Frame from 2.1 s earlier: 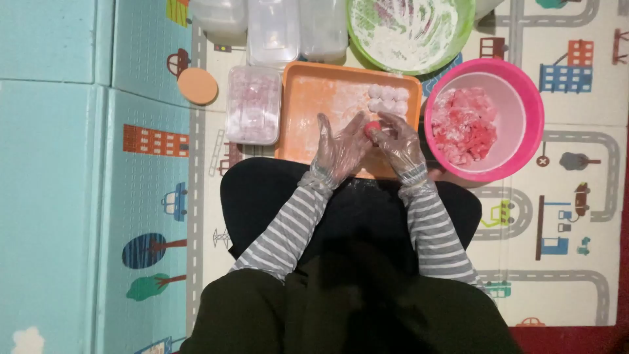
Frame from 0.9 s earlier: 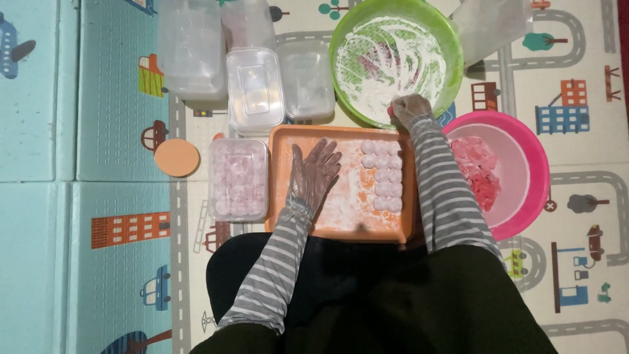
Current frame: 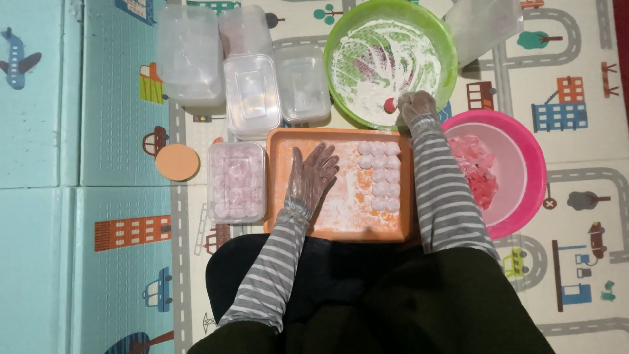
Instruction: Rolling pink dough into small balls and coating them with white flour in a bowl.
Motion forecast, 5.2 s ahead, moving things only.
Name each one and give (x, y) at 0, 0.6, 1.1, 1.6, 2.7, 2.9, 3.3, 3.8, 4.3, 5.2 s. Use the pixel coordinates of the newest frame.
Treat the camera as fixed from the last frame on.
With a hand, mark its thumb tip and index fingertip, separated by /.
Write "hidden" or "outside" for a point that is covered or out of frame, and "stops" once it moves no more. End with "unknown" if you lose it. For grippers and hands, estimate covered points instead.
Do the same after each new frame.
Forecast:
small pink dough ball: (390, 105) (390, 105) (390, 105) (393, 104) (387, 105) (384, 104) (388, 109) (386, 113) (389, 111) (378, 101)
left hand: (292, 147)/(322, 144) (377, 95)/(372, 85) (377, 113)/(373, 97) (393, 97)/(392, 94) (396, 101)/(377, 99) (385, 100)/(375, 94) (391, 115)/(388, 107) (381, 115)/(380, 105) (394, 115)/(394, 107) (381, 87)/(370, 76)
right hand: (404, 110)/(399, 103) (449, 108)/(450, 96) (428, 100)/(430, 91) (437, 100)/(437, 92) (437, 97)/(439, 90) (437, 96)/(439, 90) (437, 98)/(440, 91) (434, 96)/(437, 89) stops

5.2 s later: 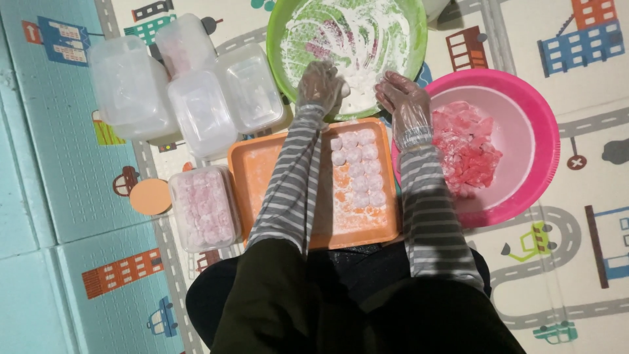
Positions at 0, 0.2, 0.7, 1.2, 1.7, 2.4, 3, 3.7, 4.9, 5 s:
small pink dough ball: (344, 89) (344, 88) (349, 88) (348, 84) (342, 86) (346, 173) stops
left hand: (341, 75)/(327, 65) (345, 98)/(340, 81) (355, 103)/(348, 79) (352, 93)/(348, 82) (348, 93)/(340, 75) (351, 180)/(337, 167) (328, 179)/(329, 174) (274, 224)/(270, 214) (269, 259)/(263, 251) (284, 272)/(281, 268)
right hand: (383, 84)/(389, 73) (383, 84)/(389, 70) (383, 83)/(390, 71) (385, 83)/(391, 70) (394, 83)/(399, 70) (403, 95)/(409, 81) (362, 125)/(353, 125) (290, 192)/(283, 181) (343, 268)/(297, 219) (347, 271)/(300, 220)

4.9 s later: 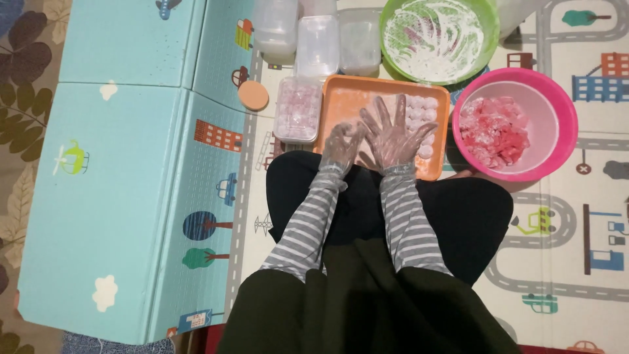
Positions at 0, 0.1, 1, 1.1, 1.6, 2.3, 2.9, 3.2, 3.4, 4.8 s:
left hand: (363, 131)/(353, 132) (376, 137)/(366, 144) (389, 143)/(384, 138) (388, 142)/(382, 134) (391, 142)/(386, 135) (394, 156)/(387, 150) (362, 117)/(376, 109) (412, 142)/(401, 130) (414, 142)/(400, 133) (407, 161)/(397, 163)
right hand: (435, 126)/(404, 96) (438, 128)/(408, 95) (443, 136)/(409, 103) (443, 135)/(408, 103) (428, 130)/(391, 102) (389, 123)/(415, 107) (427, 127)/(406, 111) (438, 135)/(403, 112) (437, 137)/(402, 110) (454, 131)/(418, 105)

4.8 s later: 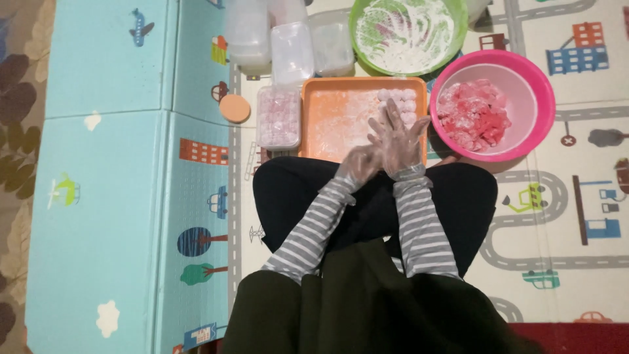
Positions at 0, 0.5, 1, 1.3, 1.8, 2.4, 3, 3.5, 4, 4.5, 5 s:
left hand: (389, 154)/(380, 156) (388, 147)/(386, 140) (377, 139)/(369, 134) (369, 117)/(367, 113) (389, 136)/(386, 140) (402, 144)/(396, 144) (438, 139)/(431, 144) (482, 128)/(487, 110) (482, 137)/(488, 120) (481, 136)/(491, 118) (485, 132)/(486, 121)
right hand: (430, 119)/(394, 97) (405, 136)/(386, 102) (361, 161)/(362, 124) (359, 162)/(357, 131) (422, 133)/(409, 107) (418, 115)/(414, 103) (498, 120)/(514, 113) (492, 121)/(494, 116) (499, 124)/(503, 125) (495, 120)/(494, 122) (513, 115)/(517, 110)

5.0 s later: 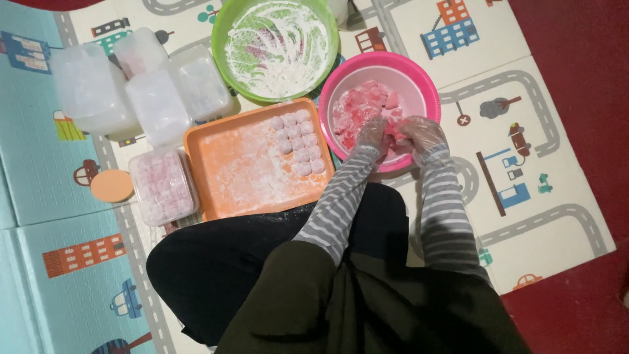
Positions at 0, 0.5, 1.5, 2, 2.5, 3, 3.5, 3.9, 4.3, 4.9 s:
stretchy piece of pink dough: (393, 130) (358, 132) (265, 215) (283, 200) (276, 188) (266, 195) (261, 201) (259, 212) (271, 213) (273, 214)
left hand: (387, 140)/(386, 128) (359, 130)/(356, 117) (270, 216)/(267, 207) (289, 199)/(285, 190) (277, 190)/(271, 181) (265, 197)/(263, 183) (267, 201)/(264, 189) (263, 210)/(258, 198) (262, 214)/(258, 205) (256, 216)/(255, 208)
right hand: (399, 129)/(402, 121) (364, 146)/(358, 131) (262, 230)/(264, 207) (296, 197)/(294, 187) (354, 134)/(352, 128) (345, 138)/(351, 139) (253, 221)/(248, 194) (257, 218)/(259, 205) (281, 217)/(281, 197) (287, 211)/(289, 192)

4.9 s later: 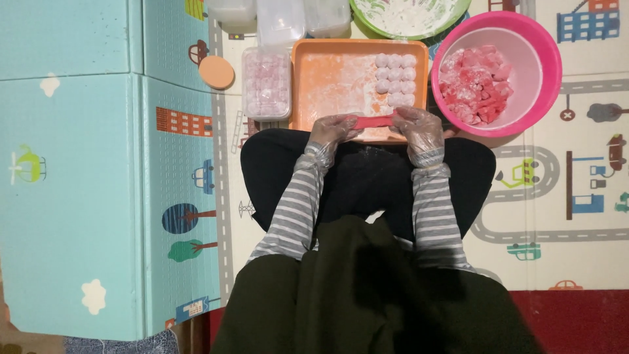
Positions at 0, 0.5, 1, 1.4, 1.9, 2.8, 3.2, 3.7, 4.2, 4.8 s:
stretchy piece of pink dough: (374, 122) (361, 116) (361, 121) (372, 122) (378, 119) (366, 114) (368, 116) (382, 115) (389, 114) (374, 110)
left hand: (358, 119)/(353, 114) (366, 116)/(362, 110) (370, 124)/(365, 113) (363, 123)/(360, 113) (359, 118)/(357, 114) (364, 114)/(360, 108) (374, 121)/(371, 108) (375, 117)/(365, 106) (372, 115)/(364, 108) (374, 113)/(369, 104)
right hand: (392, 120)/(400, 104) (367, 123)/(365, 108) (357, 120)/(363, 107) (382, 119)/(385, 108) (397, 115)/(400, 104) (380, 119)/(391, 96) (362, 120)/(366, 107) (398, 114)/(399, 100) (410, 114)/(413, 99) (390, 116)/(399, 91)

